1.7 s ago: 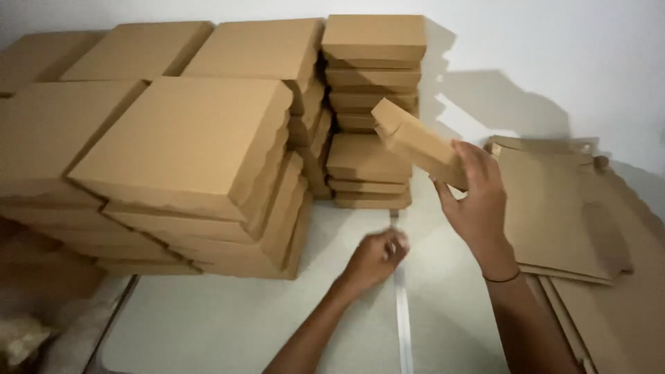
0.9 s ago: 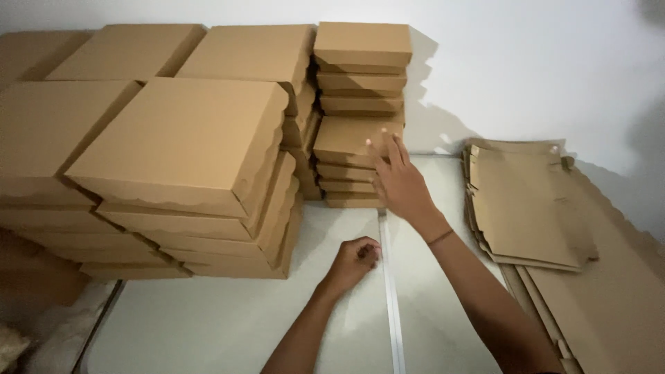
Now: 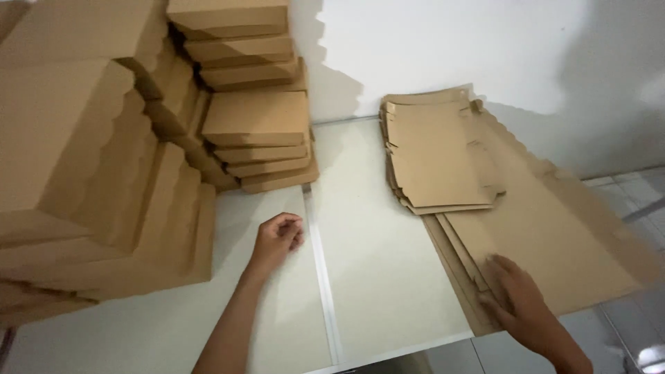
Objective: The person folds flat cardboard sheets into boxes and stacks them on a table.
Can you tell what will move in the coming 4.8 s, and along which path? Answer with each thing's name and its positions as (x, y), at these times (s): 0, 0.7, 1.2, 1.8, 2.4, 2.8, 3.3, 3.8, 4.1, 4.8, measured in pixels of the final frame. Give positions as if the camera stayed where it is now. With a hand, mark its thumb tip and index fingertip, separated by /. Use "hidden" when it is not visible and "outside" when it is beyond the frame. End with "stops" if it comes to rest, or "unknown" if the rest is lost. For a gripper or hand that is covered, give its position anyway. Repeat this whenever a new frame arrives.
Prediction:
die-cut cardboard box blank: (441, 154) (441, 154) (436, 140) (436, 149) stops
right hand: (483, 298)/(489, 260) (455, 225)/(453, 194) (442, 188)/(438, 181) (440, 201)/(435, 193) (443, 200)/(443, 195) (439, 197)/(443, 199) (436, 202)/(439, 191) (432, 209)/(433, 189) (431, 207)/(433, 189) (428, 204)/(428, 188)

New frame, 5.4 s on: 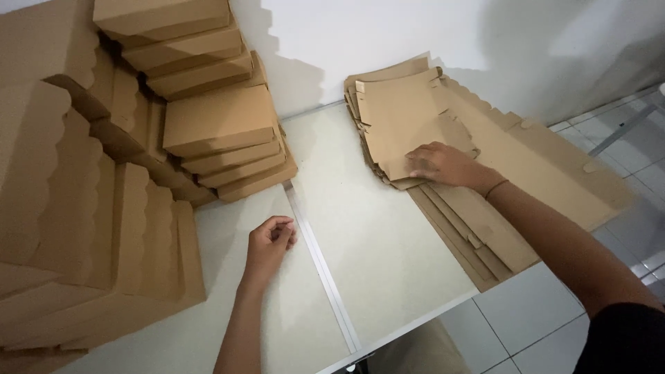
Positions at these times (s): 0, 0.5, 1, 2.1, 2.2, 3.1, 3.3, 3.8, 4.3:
die-cut cardboard box blank: (410, 123) (411, 122) (410, 122) (323, 202) (312, 201) (295, 161) (299, 168) (316, 166) (308, 163)
left hand: (290, 230)/(296, 224) (290, 229)/(296, 225) (290, 230)/(296, 224) (294, 254)/(271, 205) (263, 241)/(259, 209) (234, 219)/(206, 211) (239, 223)/(217, 215) (259, 222)/(244, 214) (344, 279)/(320, 241)
right hand: (407, 171)/(408, 158) (380, 175)/(377, 157) (387, 165)/(386, 157) (278, 243)/(259, 229) (266, 242)/(240, 232) (334, 193)/(349, 180) (331, 197)/(334, 180) (358, 185)/(357, 176) (360, 191)/(360, 177)

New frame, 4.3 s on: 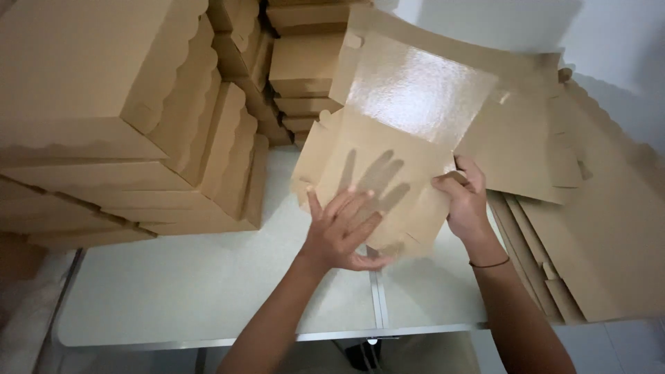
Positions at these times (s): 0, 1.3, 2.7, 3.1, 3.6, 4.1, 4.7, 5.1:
die-cut cardboard box blank: (393, 135) (323, 139) (333, 145) (336, 156) (347, 161) (350, 163) (329, 180) (334, 183)
left hand: (394, 262)/(383, 216) (344, 189)/(350, 194) (367, 209)/(359, 199) (365, 210)/(364, 203) (369, 215)/(370, 222) (373, 215)/(375, 220) (366, 207)/(368, 209) (369, 210)/(370, 215)
right hand: (435, 180)/(439, 166) (375, 247)/(366, 216) (378, 208)/(378, 212) (386, 197)/(384, 193) (403, 180)/(397, 176) (394, 188)/(389, 192) (378, 211)/(378, 189) (384, 214)/(383, 187)

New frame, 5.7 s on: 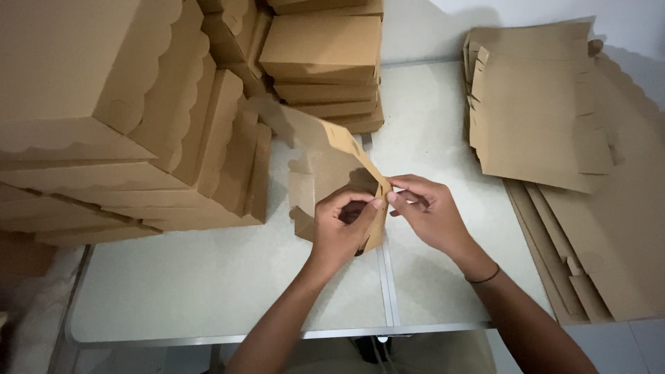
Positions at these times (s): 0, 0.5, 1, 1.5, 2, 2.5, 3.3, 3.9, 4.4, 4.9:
die-cut cardboard box blank: (332, 177) (329, 177) (338, 182) (335, 181) (330, 185) (330, 188) (327, 192) (323, 200) (323, 202) (321, 206)
left hand: (380, 201)/(376, 201) (381, 198)/(383, 187) (400, 216)/(395, 186) (364, 193)/(365, 192) (381, 200)/(379, 200) (382, 203)/(379, 201) (371, 197)/(376, 194) (373, 198)/(375, 198) (370, 198)/(376, 201) (384, 206)/(389, 212)
right hand: (388, 195)/(381, 180) (384, 199)/(387, 181) (409, 186)/(401, 173) (387, 198)/(389, 181) (390, 192)/(388, 193) (391, 192)/(390, 192) (388, 197)/(384, 187) (384, 202)/(384, 201) (384, 201)/(385, 203) (382, 206)/(387, 189)

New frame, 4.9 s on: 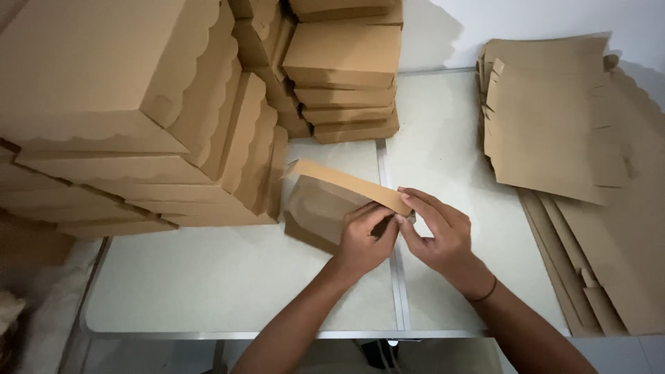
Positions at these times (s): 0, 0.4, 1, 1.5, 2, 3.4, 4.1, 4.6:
die-cut cardboard box blank: (338, 208) (343, 218) (421, 196) (424, 194) (437, 191) stops
left hand: (400, 210)/(405, 216) (390, 210)/(398, 215) (395, 220)/(390, 223) (364, 188)/(370, 178) (371, 189)/(379, 187) (386, 197)/(385, 199) (388, 200)/(387, 201) (390, 200)/(389, 203)
right hand: (397, 210)/(404, 193) (399, 211)/(401, 198) (493, 165)/(493, 138) (418, 205)/(425, 199) (395, 202)/(402, 206) (394, 202)/(400, 202) stops

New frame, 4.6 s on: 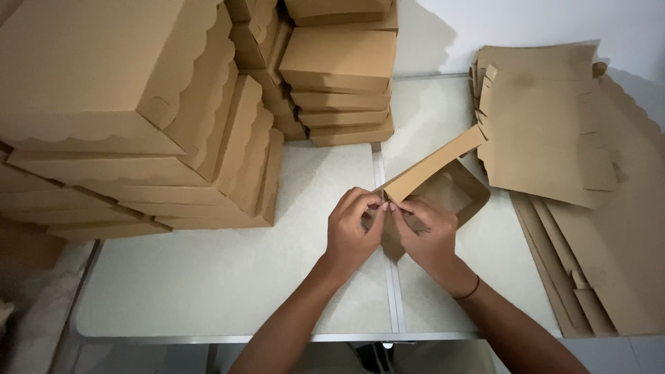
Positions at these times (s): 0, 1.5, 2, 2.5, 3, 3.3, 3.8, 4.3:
die-cut cardboard box blank: (432, 190) (423, 189) (421, 188) (419, 188) (420, 188) (421, 190) stops

